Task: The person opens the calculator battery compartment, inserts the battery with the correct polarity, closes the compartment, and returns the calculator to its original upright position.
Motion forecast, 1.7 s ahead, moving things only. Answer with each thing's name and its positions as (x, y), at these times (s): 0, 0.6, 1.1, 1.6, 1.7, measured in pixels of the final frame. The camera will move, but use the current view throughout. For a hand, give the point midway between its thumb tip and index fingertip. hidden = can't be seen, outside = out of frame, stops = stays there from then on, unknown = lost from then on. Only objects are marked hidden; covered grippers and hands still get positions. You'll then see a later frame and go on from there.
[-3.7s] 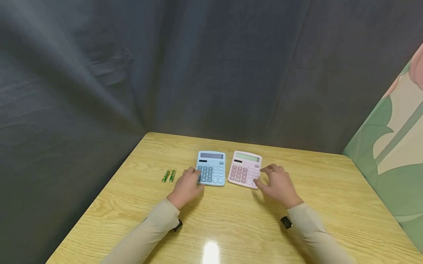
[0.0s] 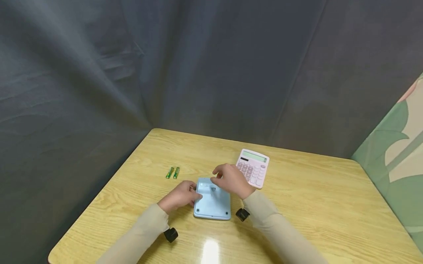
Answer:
right hand: (216, 178) (191, 172) (181, 174) (199, 177) (201, 175)

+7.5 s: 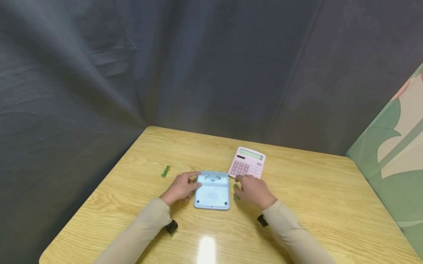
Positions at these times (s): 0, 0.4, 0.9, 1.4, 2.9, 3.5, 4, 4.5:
green battery: (236, 191) (236, 189) (225, 173) (211, 172) hidden hidden (211, 177) (213, 177)
right hand: (241, 188) (239, 191) (227, 174) (213, 174) (213, 180) (214, 181) (216, 181) (249, 182)

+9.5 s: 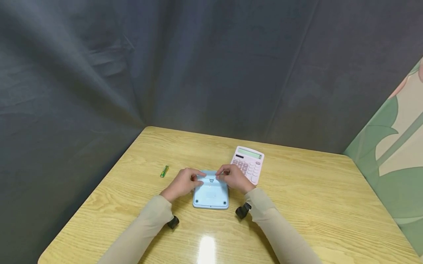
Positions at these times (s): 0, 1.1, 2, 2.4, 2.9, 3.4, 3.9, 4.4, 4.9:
blue calculator: (211, 189) (212, 189) (211, 190) (210, 191) (210, 191) (212, 189) (206, 184) (203, 182) (201, 175)
left hand: (209, 179) (208, 176) (207, 176) (207, 176) (207, 176) (212, 175) (213, 171) (206, 169) (197, 170)
right hand: (221, 177) (225, 176) (224, 176) (224, 176) (226, 174) (225, 167) (222, 162) (210, 171) (203, 191)

